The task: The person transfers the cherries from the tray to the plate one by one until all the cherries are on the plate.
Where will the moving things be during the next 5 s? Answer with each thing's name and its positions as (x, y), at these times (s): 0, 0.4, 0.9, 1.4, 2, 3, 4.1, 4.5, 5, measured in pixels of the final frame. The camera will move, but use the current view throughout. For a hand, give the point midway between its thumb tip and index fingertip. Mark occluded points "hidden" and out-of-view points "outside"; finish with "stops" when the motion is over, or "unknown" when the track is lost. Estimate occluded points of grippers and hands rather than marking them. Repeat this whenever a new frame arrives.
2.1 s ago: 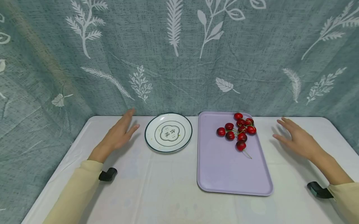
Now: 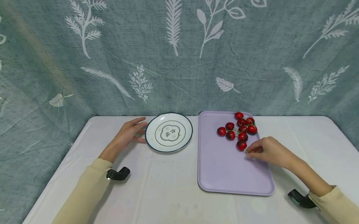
red cherry: (241, 146) (238, 148) (230, 143) (231, 134) (218, 127) (197, 121) (168, 118) (166, 114) (165, 115)
left hand: (140, 119) (142, 123) stops
right hand: (238, 154) (237, 152) (230, 146) (226, 141) (216, 135) (196, 128) (168, 123) (165, 120) (164, 120)

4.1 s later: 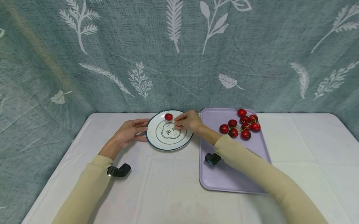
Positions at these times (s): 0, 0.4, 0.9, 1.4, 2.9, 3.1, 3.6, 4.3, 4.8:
red cherry: (168, 117) (167, 113) (166, 114) (165, 115) (161, 118) stops
right hand: (168, 122) (165, 119) (164, 119) (164, 121) (179, 112) (189, 113) (221, 126) (252, 119) (243, 122)

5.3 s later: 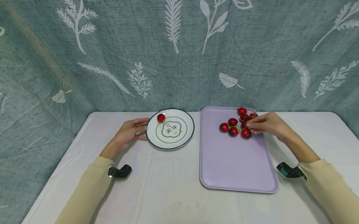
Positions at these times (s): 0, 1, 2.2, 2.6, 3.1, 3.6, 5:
red cherry: (233, 131) (224, 130) (191, 130) (177, 126) (163, 128) (158, 129) (157, 124)
right hand: (239, 123) (231, 121) (197, 122) (186, 123) (171, 126) (164, 132) (165, 126)

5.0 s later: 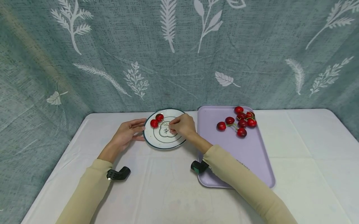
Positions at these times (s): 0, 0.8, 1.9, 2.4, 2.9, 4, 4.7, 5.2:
red cherry: (221, 126) (221, 126) (221, 126) (221, 126) (221, 126) (213, 125) (187, 123) (168, 131)
right hand: (163, 125) (168, 117) (217, 114) (227, 122) (226, 124) (216, 119) (189, 119) (170, 126)

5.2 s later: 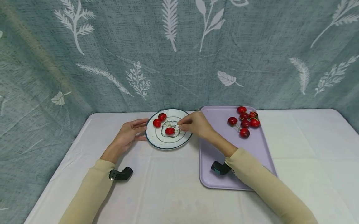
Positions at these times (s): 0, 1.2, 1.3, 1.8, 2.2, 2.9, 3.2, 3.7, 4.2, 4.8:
red cherry: (170, 131) (157, 128) (156, 128) (156, 133) stops
right hand: (172, 126) (165, 128) (166, 128) (167, 128) (173, 125) (199, 114) (210, 109) (236, 105) (240, 112) (246, 113)

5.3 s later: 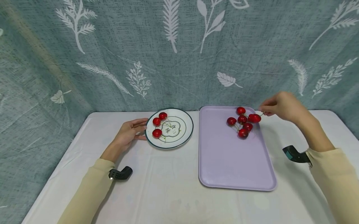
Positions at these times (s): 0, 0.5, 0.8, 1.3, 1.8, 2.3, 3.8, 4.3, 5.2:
red cherry: (256, 118) (220, 120) (197, 131) (180, 138) (167, 143) (156, 142) (160, 134) (152, 137) (153, 135)
right hand: (249, 110) (221, 113) (199, 124) (183, 129) (171, 133) (161, 134) (164, 125) (159, 131) (159, 129)

